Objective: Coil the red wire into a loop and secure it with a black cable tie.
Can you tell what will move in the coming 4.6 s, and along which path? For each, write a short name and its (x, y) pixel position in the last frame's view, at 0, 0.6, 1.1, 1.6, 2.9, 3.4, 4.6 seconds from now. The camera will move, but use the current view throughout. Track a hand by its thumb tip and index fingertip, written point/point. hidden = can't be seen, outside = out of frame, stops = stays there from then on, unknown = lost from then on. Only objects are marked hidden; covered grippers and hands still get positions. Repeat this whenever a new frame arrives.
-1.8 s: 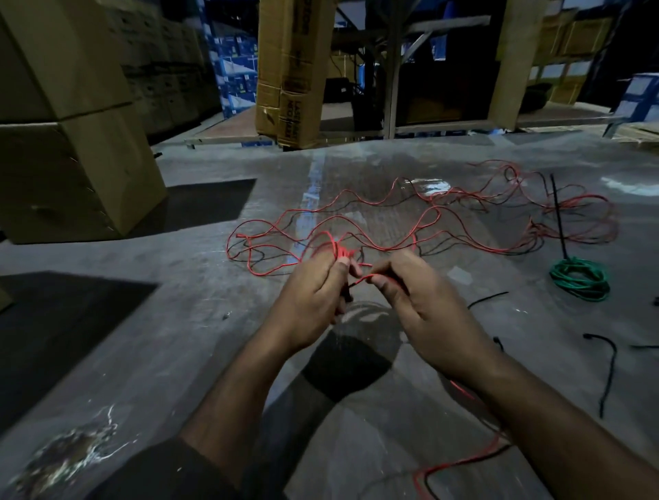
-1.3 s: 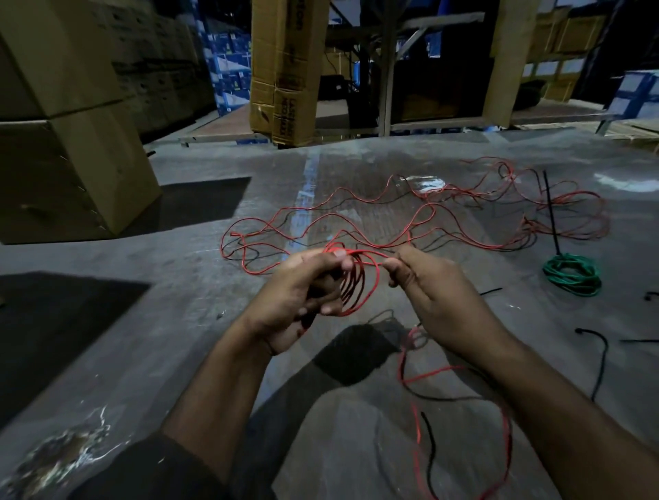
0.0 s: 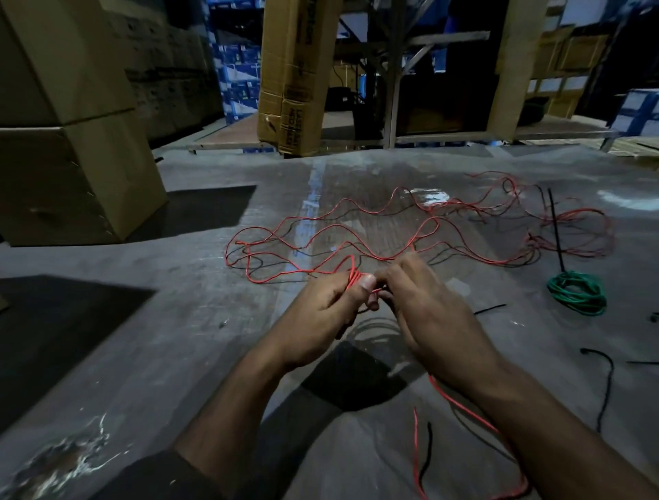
red wire coil: (357, 278) (338, 275) (289, 266) (335, 270) (328, 273) (309, 265) (363, 308)
left hand: (369, 277)/(375, 305) (314, 240)/(319, 260) (274, 234)/(292, 228) (351, 275)/(356, 290) (308, 243)/(310, 259) (306, 246)/(344, 243) (354, 277)/(362, 317)
right hand: (382, 301)/(372, 285) (365, 308)/(369, 317) (352, 341)/(353, 369) (374, 285)/(365, 291) (384, 303)/(384, 296) (344, 332)/(350, 329) (369, 291)/(372, 296)

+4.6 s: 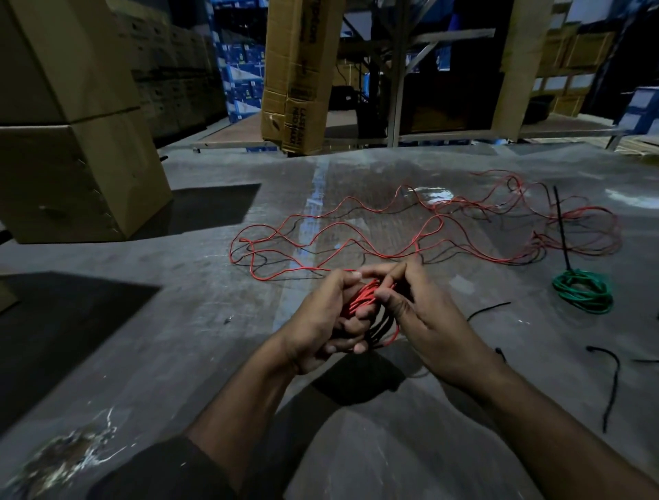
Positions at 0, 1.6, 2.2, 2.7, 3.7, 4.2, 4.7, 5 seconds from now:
red wire coil: (368, 304) (394, 294) (398, 301) (406, 306) (401, 296) (369, 289) (370, 279) (376, 290)
left hand: (359, 274)/(367, 313) (375, 267)/(391, 291) (393, 277)/(396, 295) (406, 297)/(395, 316) (392, 290)/(391, 286) (367, 277)/(380, 277) (371, 268)/(382, 269) (365, 261)/(376, 287)
right hand: (374, 287)/(377, 292) (422, 242)/(413, 262) (419, 247)/(420, 267) (418, 246)/(416, 270) (417, 244)/(411, 267) (385, 287)/(383, 279) (379, 288)/(381, 288) (392, 266)/(390, 273)

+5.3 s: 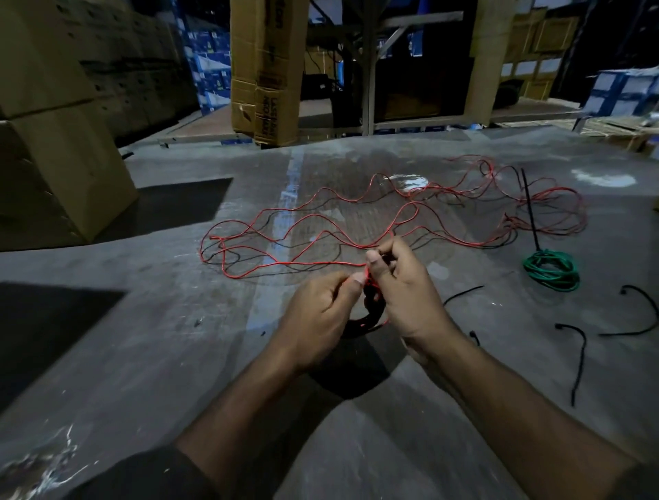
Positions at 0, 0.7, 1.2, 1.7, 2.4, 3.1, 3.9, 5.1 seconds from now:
red wire coil: (369, 301) (346, 289) (346, 286) (386, 318) (358, 301) (346, 295) (339, 297) (367, 324)
black cable tie: (456, 295) (456, 295) (456, 295) (456, 295) (429, 303) (360, 342) (343, 312) (402, 309)
left hand: (364, 272)/(362, 303) (342, 259)/(354, 281) (346, 263)/(346, 281) (379, 289)/(381, 315) (340, 265)/(350, 292) (333, 259)/(335, 291) (342, 262)/(339, 282) (377, 291)/(374, 314)
right hand: (368, 252)/(370, 266) (354, 267)/(340, 264) (357, 271)/(346, 286) (391, 301)/(394, 303) (441, 306)/(441, 308) (382, 339)/(388, 345) (357, 314)/(360, 312) (396, 278)/(393, 269)

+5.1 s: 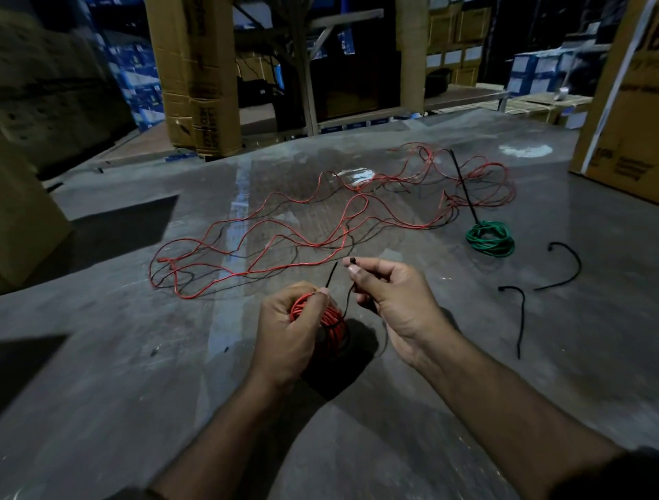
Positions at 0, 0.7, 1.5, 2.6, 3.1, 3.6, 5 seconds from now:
black cable tie: (345, 299) (348, 293) (336, 286) (332, 288) (330, 289) (333, 288) (339, 292)
left hand: (328, 286)/(330, 309) (334, 284)/(340, 301) (324, 278)/(328, 296) (325, 278)/(330, 295) (328, 277)/(332, 292) (323, 279)/(330, 290) (327, 278)/(319, 286)
right hand: (347, 270)/(343, 262) (345, 268)/(337, 275) (347, 273)/(346, 271) (344, 277)/(345, 269) (340, 282)/(340, 276) (347, 276)/(345, 269) (347, 278)/(344, 268)

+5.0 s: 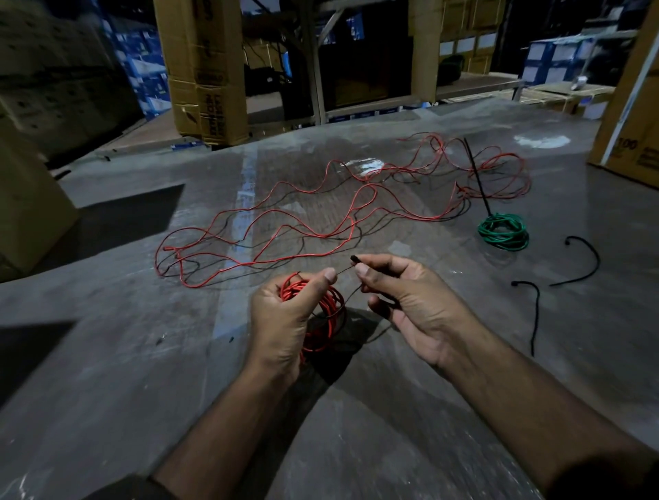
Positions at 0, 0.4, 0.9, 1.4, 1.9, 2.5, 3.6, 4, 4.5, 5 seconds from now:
red wire coil: (319, 307) (317, 306) (316, 307) (316, 307) (318, 307) (322, 308) (312, 309) (279, 304) (272, 304) (318, 290)
black cable tie: (351, 283) (351, 285) (348, 286) (348, 288) (347, 285) (341, 277) (350, 286) (327, 323) (322, 312) (337, 269)
left hand: (334, 269)/(326, 277) (331, 265)/(327, 273) (330, 263)/(320, 285) (328, 264)/(314, 289) (331, 266)/(325, 286) (336, 269)/(332, 282) (318, 265)/(306, 273) (274, 251)/(264, 287) (264, 250)/(264, 279) (297, 252)/(317, 275)
right hand: (356, 270)/(352, 259) (358, 270)/(354, 260) (351, 276)/(353, 264) (350, 276)/(351, 265) (348, 277)/(349, 267) (336, 288)/(344, 282) (388, 247)/(390, 247) (342, 289)/(349, 284) (358, 274)/(363, 274) (334, 296)/(335, 285)

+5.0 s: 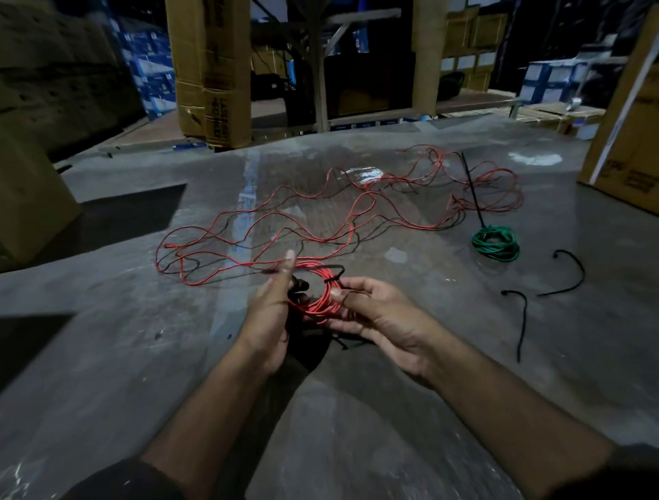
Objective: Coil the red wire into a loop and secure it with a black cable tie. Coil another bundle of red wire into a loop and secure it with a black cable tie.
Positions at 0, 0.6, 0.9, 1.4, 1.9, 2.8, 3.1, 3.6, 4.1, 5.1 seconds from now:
red wire coil: (314, 291) (434, 261) (465, 257) (462, 261) stops
black cable tie: (334, 271) (467, 243) hidden hidden hidden hidden hidden hidden hidden hidden
long loose red wire: (350, 210) (350, 210) (350, 210) (350, 210) (350, 210) (330, 217) (327, 226) (337, 234) (341, 243) (343, 237)
left hand: (296, 253)/(314, 277) (349, 291)/(357, 291) (369, 289)/(374, 291) (299, 263)/(296, 256) (266, 252)/(267, 251) (242, 246)/(239, 256) (120, 219)/(146, 236) (241, 300)/(257, 270) (272, 249)/(286, 252) (211, 244)/(216, 236)
right hand: (330, 297)/(332, 287) (453, 254)/(462, 252) (478, 246)/(487, 245) (487, 245)/(481, 237) (360, 275)/(355, 270) (369, 213)/(362, 214) (415, 222)/(421, 213) (295, 252)/(282, 254) (298, 291)/(291, 306) (355, 242)/(352, 235)

